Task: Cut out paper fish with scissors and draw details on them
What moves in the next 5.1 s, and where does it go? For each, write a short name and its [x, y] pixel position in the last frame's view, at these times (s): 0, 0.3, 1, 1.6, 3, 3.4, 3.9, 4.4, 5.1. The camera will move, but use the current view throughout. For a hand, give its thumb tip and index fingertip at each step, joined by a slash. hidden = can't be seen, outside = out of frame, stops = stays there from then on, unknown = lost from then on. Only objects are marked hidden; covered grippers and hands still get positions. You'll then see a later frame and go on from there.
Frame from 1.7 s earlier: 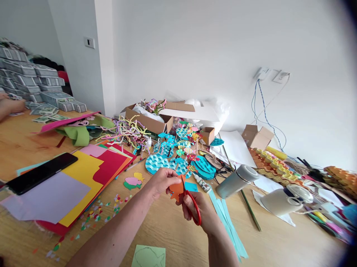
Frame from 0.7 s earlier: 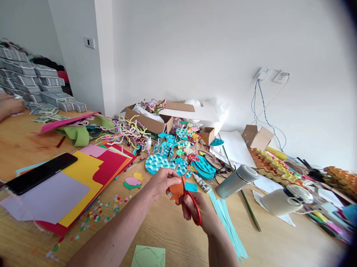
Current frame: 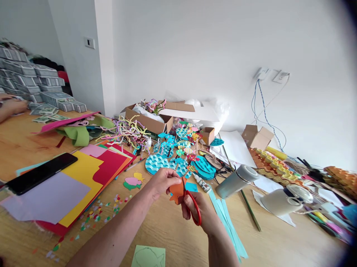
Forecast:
red-handled scissors: [190, 201] [190, 201] [190, 201] [190, 201] [189, 201] [189, 202] [189, 202] [190, 203] [194, 207]
orange paper fish: [177, 191] [177, 191] [177, 191] [175, 192] [171, 187] [171, 186] [171, 187] [172, 187] [160, 169]
left hand: [183, 180]/[180, 182] [183, 180]/[180, 182] [182, 180]/[180, 182] [181, 182]/[179, 183] [181, 181]/[180, 183] [181, 181]/[179, 183] [181, 182]/[180, 184] [182, 183]/[180, 186] [168, 162]/[165, 163]
right hand: [185, 193]/[177, 206] [185, 194]/[178, 207] [184, 194]/[178, 208] [185, 193]/[177, 207] [184, 194]/[178, 207] [183, 195]/[178, 208] [181, 197]/[179, 209] [178, 203]/[185, 214] [182, 199]/[184, 206]

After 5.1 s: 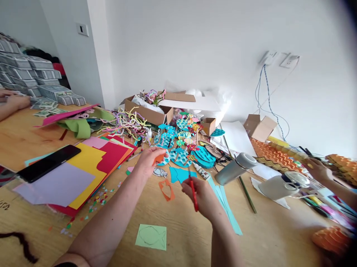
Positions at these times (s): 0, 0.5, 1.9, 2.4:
red-handled scissors: [193, 191] [171, 217] [201, 239] [170, 205]
orange paper fish: [160, 157] [155, 152] [160, 196] [153, 203]
orange paper offcut: [166, 191] [175, 198] outside outside
left hand: [167, 151]/[165, 152] [162, 145]/[158, 144] [168, 190]/[166, 187] [152, 196]/[148, 198]
right hand: [182, 184]/[183, 190] [174, 213]/[170, 209] [182, 227]/[186, 232] [156, 197]/[161, 203]

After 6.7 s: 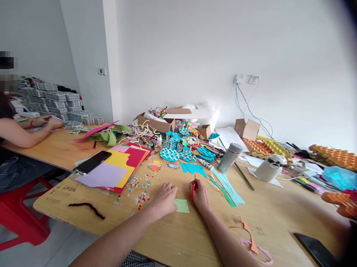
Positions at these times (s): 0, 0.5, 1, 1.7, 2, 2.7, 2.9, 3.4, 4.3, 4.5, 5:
red-handled scissors: [194, 188] [194, 189] [196, 189] [199, 189] [202, 188] [202, 189] [200, 189] [200, 189] [196, 186] [196, 186] [199, 187]
light green paper with fish outline: [181, 205] [180, 206] [180, 194] [182, 187] [184, 192] [185, 181] [183, 181] [183, 180] [176, 171] [179, 174] [181, 180]
left hand: [175, 209]/[177, 194] [174, 211]/[176, 201] [174, 199]/[174, 195] [181, 188]/[176, 190] [185, 196]/[183, 196] [191, 184]/[188, 188] [189, 183]/[186, 189] [189, 183]/[186, 189] [182, 176]/[179, 180] [184, 179]/[182, 183] [188, 183]/[185, 188]

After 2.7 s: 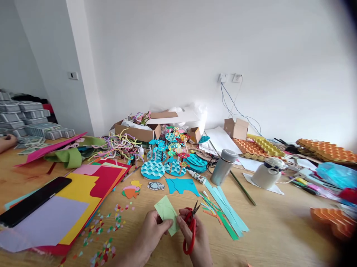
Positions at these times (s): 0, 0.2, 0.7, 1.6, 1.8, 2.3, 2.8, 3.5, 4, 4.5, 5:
red-handled scissors: [191, 226] [189, 228] [189, 227] [181, 225] [181, 226] [187, 224] [178, 241] [176, 247] stops
light green paper with fish outline: [167, 214] [166, 214] [165, 212] [155, 200] [158, 205] [162, 214] [154, 205] [156, 209] stops
left hand: [176, 219]/[173, 224] [173, 219]/[171, 225] [172, 219]/[170, 225] [162, 209]/[160, 214] [166, 212]/[164, 218] [171, 220]/[169, 225] [163, 209]/[162, 214] [165, 213]/[165, 219] [166, 213]/[165, 220] [165, 213]/[165, 221] [167, 216]/[166, 223]
right hand: [178, 216]/[179, 213] [175, 218]/[176, 215] [175, 217]/[177, 215] [172, 211]/[169, 224] [168, 216]/[168, 223] [173, 218]/[175, 230] [166, 227]/[163, 252] [163, 230]/[163, 259] stops

